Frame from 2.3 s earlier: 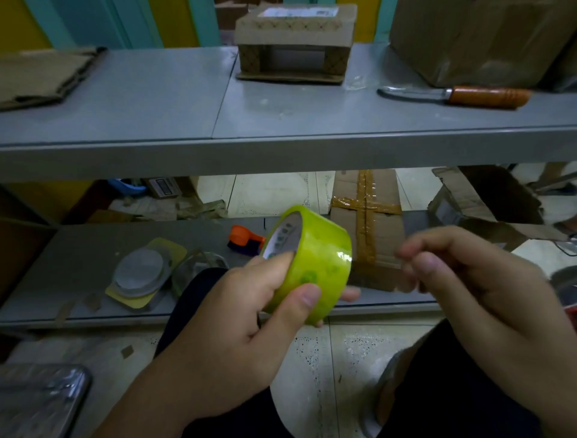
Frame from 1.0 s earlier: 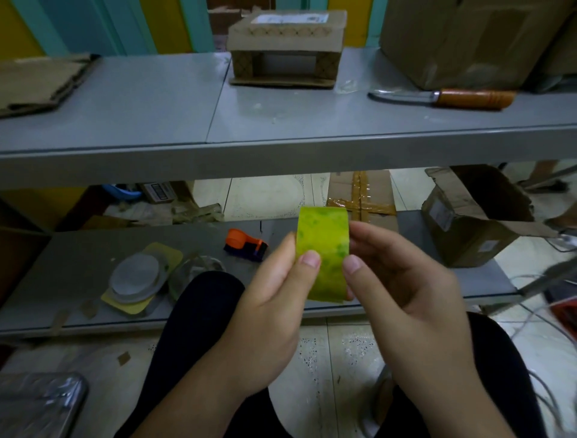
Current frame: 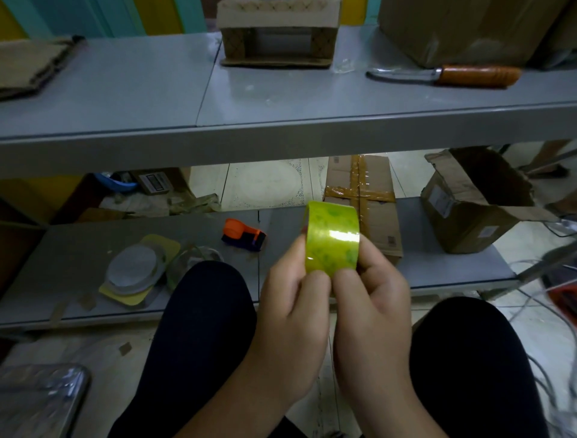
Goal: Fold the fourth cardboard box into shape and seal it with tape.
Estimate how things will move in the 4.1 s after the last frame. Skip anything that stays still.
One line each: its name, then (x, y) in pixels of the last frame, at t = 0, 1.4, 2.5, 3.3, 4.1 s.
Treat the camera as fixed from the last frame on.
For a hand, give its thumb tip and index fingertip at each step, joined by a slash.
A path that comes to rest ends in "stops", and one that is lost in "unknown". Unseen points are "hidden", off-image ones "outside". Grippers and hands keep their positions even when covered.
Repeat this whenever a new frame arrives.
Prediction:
yellow-green tape roll: (333, 242) (331, 243) (333, 244) (304, 253) (302, 254)
left hand: (331, 269)/(360, 264) (320, 271)/(337, 251) (316, 263)/(346, 265) (331, 284)/(352, 261) (334, 291)/(332, 286)
right hand: (329, 277)/(317, 270) (321, 277)/(315, 277) (324, 272)/(317, 269) (339, 253)/(327, 238) (332, 248)/(329, 246)

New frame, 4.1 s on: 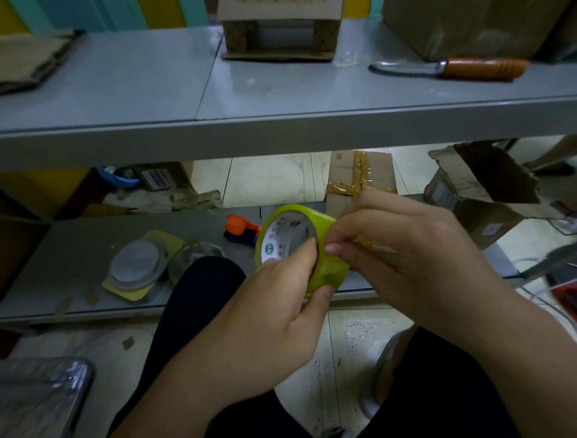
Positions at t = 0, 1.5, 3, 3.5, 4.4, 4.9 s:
yellow-green tape roll: (302, 248) (299, 252) (294, 258) (300, 264) (309, 326) (305, 323)
left hand: (333, 286)/(332, 281) (335, 280)/(333, 273) (335, 288)/(330, 286) (328, 283)/(323, 289) (329, 225)/(299, 292) (323, 223)/(291, 280)
right hand: (332, 242)/(329, 241) (335, 245)/(328, 242) (339, 256)/(325, 249) (335, 255)/(322, 247) (343, 254)/(324, 260) (341, 250)/(324, 258)

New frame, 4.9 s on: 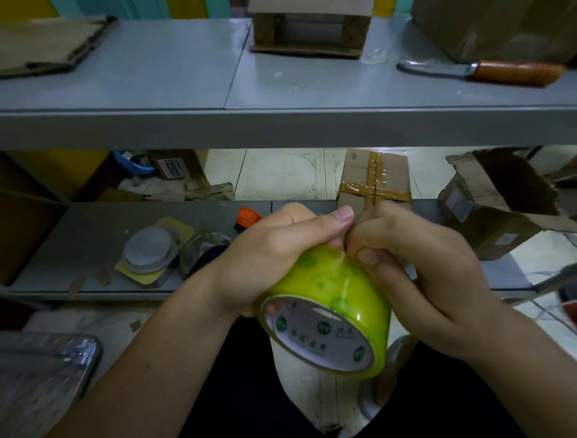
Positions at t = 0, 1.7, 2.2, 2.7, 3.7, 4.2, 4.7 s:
yellow-green tape roll: (325, 312) (329, 325) (332, 331) (331, 300) (311, 230) (305, 232) (303, 230)
left hand: (347, 216)/(312, 269) (358, 231)/(321, 274) (356, 234)/(335, 291) (343, 213)/(311, 283) (369, 262)/(341, 255) (355, 259)/(336, 256) (345, 262)/(331, 255)
right hand: (365, 243)/(345, 250) (374, 254)/(348, 255) unknown

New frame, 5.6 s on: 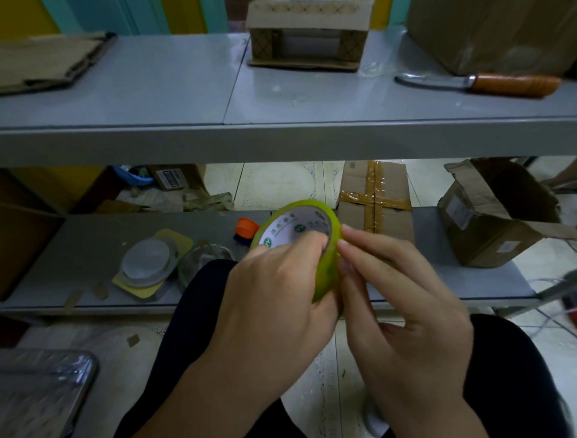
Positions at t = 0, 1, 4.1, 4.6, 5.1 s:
yellow-green tape roll: (298, 248) (338, 294) (325, 339) stops
left hand: (341, 268)/(327, 272) (382, 346)/(356, 314) unknown
right hand: (346, 266)/(341, 241) (365, 293)/(341, 273) (361, 331)/(337, 314) (350, 321)/(337, 309) (350, 325)/(335, 307)

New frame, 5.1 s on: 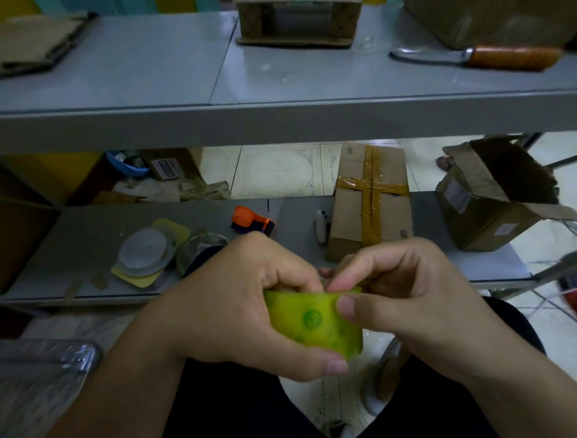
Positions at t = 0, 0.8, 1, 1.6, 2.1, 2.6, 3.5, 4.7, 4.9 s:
yellow-green tape roll: (315, 321) (302, 274) (301, 274) (304, 276) (303, 273) (300, 271) (306, 281) (313, 325) (313, 329)
left hand: (351, 374)/(334, 340) (346, 315)/(300, 303) (342, 308)/(295, 307) (341, 313)/(299, 311) (348, 315)/(297, 306) (352, 312)/(302, 302) (349, 322)/(304, 313) (347, 372)/(320, 334) (350, 376)/(317, 335)
right hand: (336, 302)/(324, 286) (337, 272)/(339, 267) (334, 276)/(337, 277) (338, 282)/(339, 281) (345, 269)/(345, 272) (340, 278)/(360, 241) (343, 290)/(381, 250) (343, 304)/(328, 302) (343, 305)/(325, 305)

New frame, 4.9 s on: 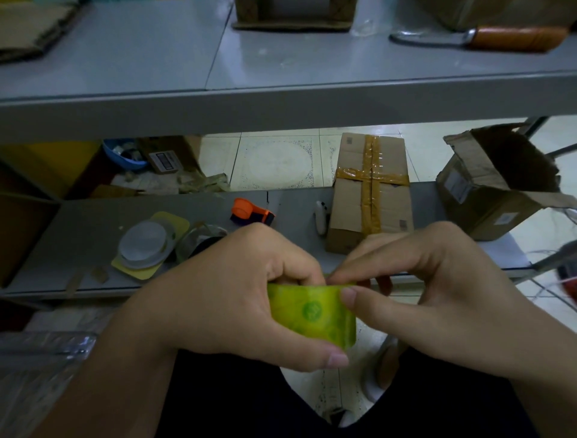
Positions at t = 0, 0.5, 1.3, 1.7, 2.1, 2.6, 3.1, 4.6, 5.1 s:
yellow-green tape roll: (312, 314) (305, 281) (303, 275) (302, 272) (303, 249) (307, 235) (330, 201) (337, 194) (334, 202)
left hand: (349, 359)/(316, 320) (354, 327)/(308, 312) (341, 311)/(302, 304) (349, 317)/(299, 303) (354, 292)/(298, 279) (353, 279)/(304, 267) (371, 241)/(337, 229) (376, 243)/(340, 221) (373, 247)/(335, 228)
right hand: (342, 290)/(323, 290) (345, 272)/(339, 264) (339, 275)/(347, 280) (345, 270)/(346, 274) (344, 251)/(344, 246) (352, 229)/(352, 235) (384, 191)/(386, 198) (403, 177)/(391, 178) (376, 198)/(378, 192)

